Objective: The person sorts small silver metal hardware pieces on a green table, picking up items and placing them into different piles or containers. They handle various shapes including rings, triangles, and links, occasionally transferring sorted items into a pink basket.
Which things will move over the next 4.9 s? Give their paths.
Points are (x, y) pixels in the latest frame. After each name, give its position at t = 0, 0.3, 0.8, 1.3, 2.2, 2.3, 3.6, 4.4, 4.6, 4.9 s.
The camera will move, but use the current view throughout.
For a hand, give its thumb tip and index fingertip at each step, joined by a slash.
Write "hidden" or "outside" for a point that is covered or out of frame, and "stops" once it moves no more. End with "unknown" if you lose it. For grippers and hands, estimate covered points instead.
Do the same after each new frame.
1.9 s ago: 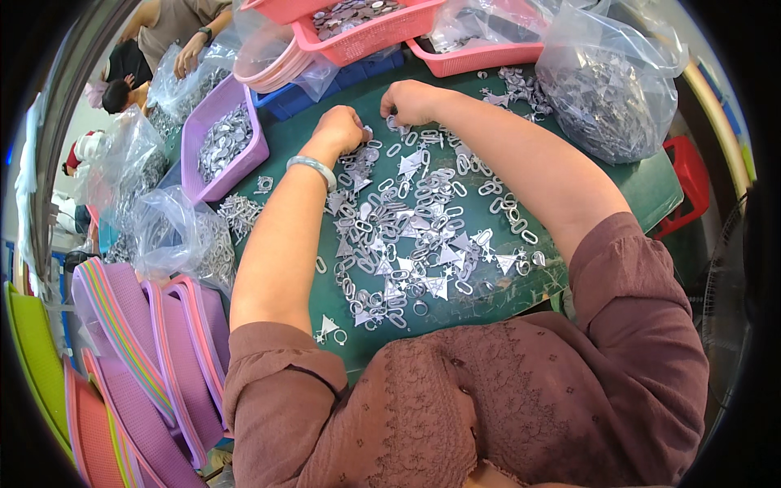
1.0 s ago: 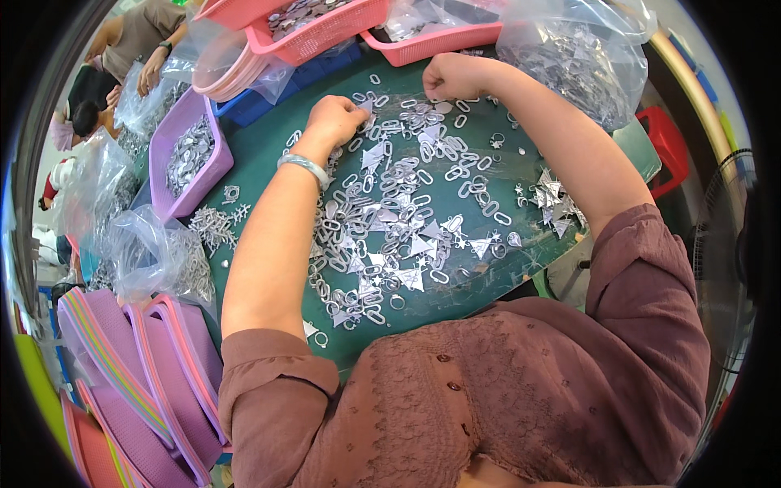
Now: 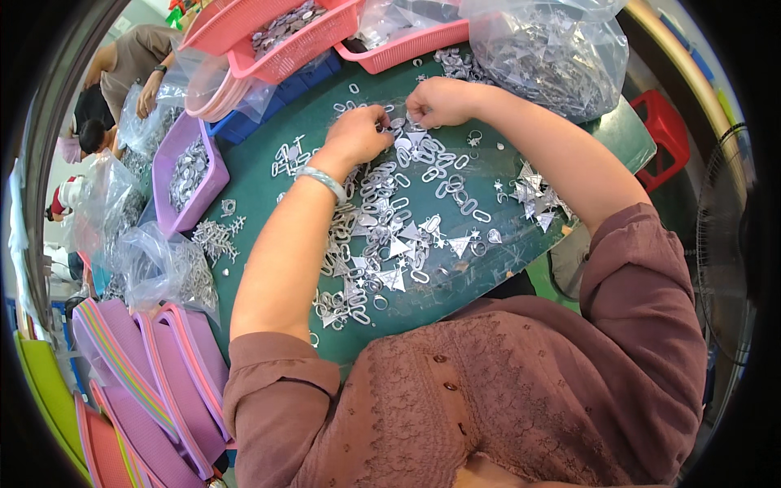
handful of silver discs: (379, 124) (382, 121) (386, 116) hidden hidden hidden (368, 139) (246, 42) hidden hidden
handful of silver discs: hidden hidden hidden (456, 84) hidden hidden (368, 139) (246, 42) hidden hidden
left hand: (388, 140)/(383, 127) (381, 138)/(375, 130) (383, 114)/(380, 116) (392, 132)/(392, 121) (360, 102)/(367, 101) (365, 100)/(370, 102) (359, 124)/(384, 116) (233, 31)/(251, 25) (242, 23)/(254, 28) (253, 14)/(255, 20)
right hand: (426, 127)/(423, 120) (440, 124)/(441, 114) (412, 127)/(418, 114) (443, 68)/(437, 77) (433, 81)/(427, 79) (436, 82)/(431, 82) (359, 148)/(351, 136) (520, 181)/(512, 178) (531, 181)/(525, 179) (487, 109)/(476, 101)

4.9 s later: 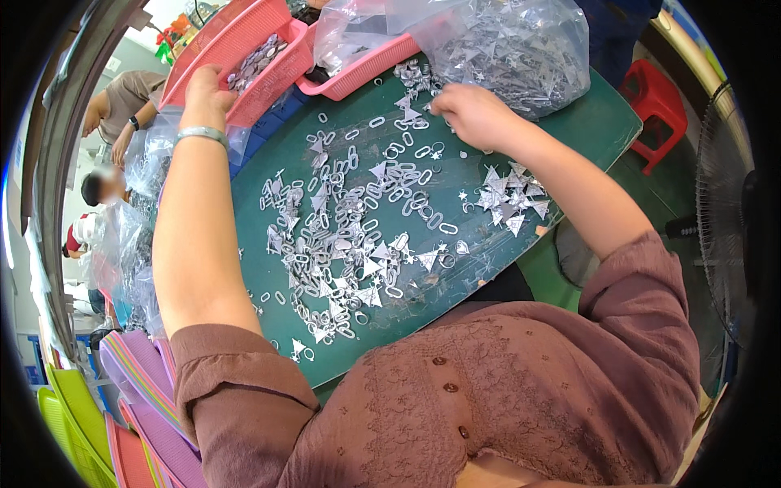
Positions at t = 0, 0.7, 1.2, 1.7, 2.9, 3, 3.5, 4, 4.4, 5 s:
bunch of silver triangle and star charms: hidden hidden hidden (318, 194) (371, 247) (370, 239) (316, 264) (330, 279) (351, 284) (317, 295)
bunch of silver triangle and star charms: hidden hidden hidden hidden hidden hidden (406, 230) (374, 257) (387, 231) (405, 210)
left hand: (217, 65)/(222, 68) (411, 116)/(398, 113) (313, 143)/(319, 140) (300, 169)/(319, 176) (384, 251)/(381, 242) (370, 239)/(371, 239) (298, 245)/(324, 237) (348, 284)/(348, 271) (366, 295)/(359, 287) (316, 274)/(320, 261)
right hand: (447, 118)/(436, 111) (411, 99)/(401, 98) (411, 99)/(400, 99) (363, 153)/(349, 148) (432, 236)/(425, 221) (436, 254)/(431, 233) (408, 247)/(400, 238) (377, 267)/(381, 251) (389, 229)/(393, 229) (405, 201)/(389, 200)

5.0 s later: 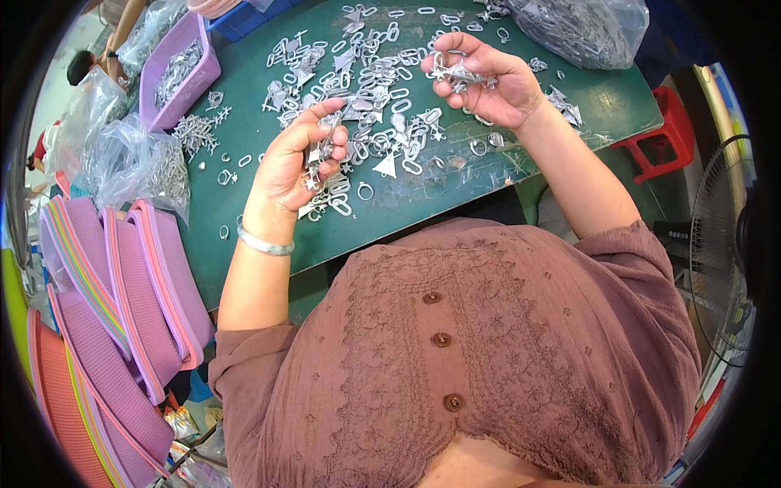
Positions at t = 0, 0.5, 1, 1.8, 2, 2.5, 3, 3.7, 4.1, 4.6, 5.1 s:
bunch of silver triangle and star charms: (321, 152) (338, 151) (356, 150) (243, 159) (233, 187) (239, 223) (248, 229) (260, 140) (286, 125) (282, 124) (278, 118)
bunch of silver triangle and star charms: (460, 76) (437, 85) (417, 93) (242, 156) (232, 184) (239, 223) (248, 229) (260, 140) hidden hidden hidden
small bunch of silver triangle charms: hidden hidden hidden hidden (331, 159) (335, 142) (335, 133) (335, 123) (329, 108) (320, 87) (319, 111)
left hand: (328, 125)/(335, 114) (402, 179)/(378, 166) (366, 142)/(357, 144) (210, 145)/(230, 122) (206, 172)/(221, 153) (214, 197)/(224, 186) (229, 203)/(239, 184) (282, 144)/(272, 135) (298, 140)/(280, 129) (292, 135)/(278, 131) (292, 132)/(284, 127)
right hand: (464, 66)/(446, 60) (428, 132)/(415, 120) (428, 106)/(428, 111) (251, 131)/(229, 126) (335, 161)/(317, 158) (349, 148)/(347, 141) (378, 99)/(353, 106) (346, 132)/(336, 124) (344, 134)/(334, 124) (329, 81)/(333, 74) (293, 113)/(296, 111)

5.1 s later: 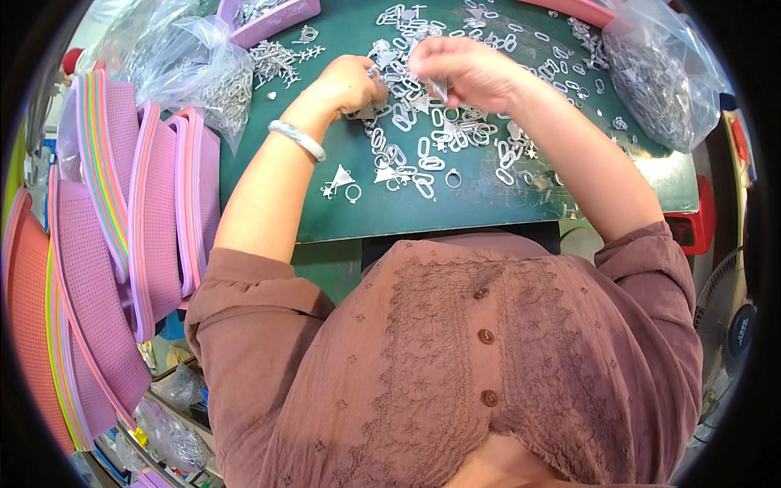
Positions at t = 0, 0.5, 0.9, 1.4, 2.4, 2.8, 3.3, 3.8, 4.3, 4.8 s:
bunch of silver triangle and star charms: (373, 77) (324, 106) (317, 91) (436, 14) hidden hidden hidden hidden hidden hidden
bunch of silver triangle and star charms: hidden (324, 106) (317, 91) (436, 14) hidden hidden hidden hidden hidden hidden
small bunch of silver triangle charms: (437, 85) (397, 108) (366, 128) hidden hidden hidden hidden hidden hidden hidden
handful of silver tree-shaped charms: hidden hidden hidden hidden hidden hidden hidden (379, 30) (390, 31) (400, 33)
handful of silver tree-shaped charms: hidden hidden hidden hidden hidden hidden hidden hidden (449, 14) (488, 50)
left hand: (384, 96)/(376, 88) (324, 83)/(322, 80) (312, 68)/(323, 62) outside unknown
right hand: (411, 76)/(411, 76) (345, 180)/(335, 179) (353, 161)/(359, 149) unknown

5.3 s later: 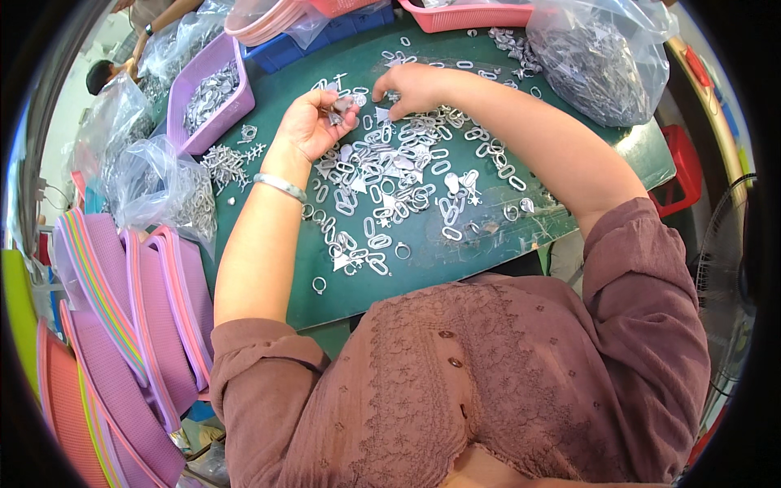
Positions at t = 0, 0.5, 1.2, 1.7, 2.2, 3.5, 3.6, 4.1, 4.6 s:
handful of silver tree-shaped charms: (338, 111) (370, 109) (384, 109) (384, 108) (384, 108) (535, 145) (534, 146) (553, 153) (560, 119)
handful of silver tree-shaped charms: (392, 98) (416, 81) (408, 90) (470, 70) (579, 115) (595, 138) (595, 140) (609, 141) (560, 119)
left hand: (335, 95)/(339, 95) (379, 116)/(373, 110) (385, 125)/(375, 116) (382, 119)/(371, 112) (391, 103)/(379, 102) (547, 131)/(550, 131) (548, 133)/(552, 134) (565, 124)/(571, 140) (546, 78)/(562, 91)
right hand: (394, 114)/(386, 99) (425, 97)/(420, 86) (426, 105)/(412, 92) (472, 78)/(477, 76) (571, 127)/(577, 130) (585, 151)/(588, 144) (589, 152)/(588, 143) (602, 150)/(594, 142) (572, 133)/(562, 102)

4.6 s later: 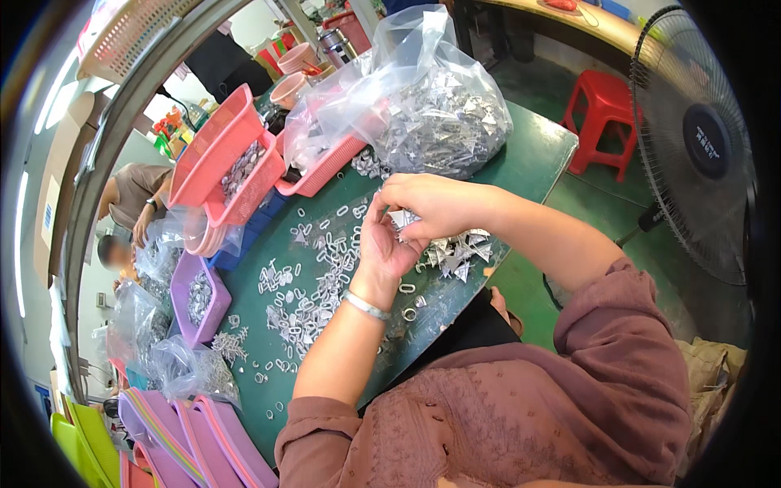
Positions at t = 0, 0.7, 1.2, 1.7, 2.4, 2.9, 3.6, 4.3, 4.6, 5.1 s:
silver triangle charm with star: hidden hidden hidden hidden hidden (347, 270) (330, 274) (316, 301) (298, 298) (271, 316)
left hand: (380, 194)/(403, 190) outside/(394, 15) (266, 252)/(269, 243) (330, 322)/(325, 303) (350, 305)/(344, 292) (338, 304)/(327, 304) (329, 304)/(327, 301) (302, 295)/(303, 295) (291, 295)/(289, 297) (263, 311)/(264, 313)
right hand: (410, 231)/(386, 216) (445, 207)/(437, 196) (394, 278)/(383, 269) (359, 287)/(348, 287) (371, 274)/(363, 269) (351, 267)/(350, 264) (334, 275)/(322, 267) (324, 297)/(331, 291) (308, 306)/(312, 293) (325, 296)/(325, 284)

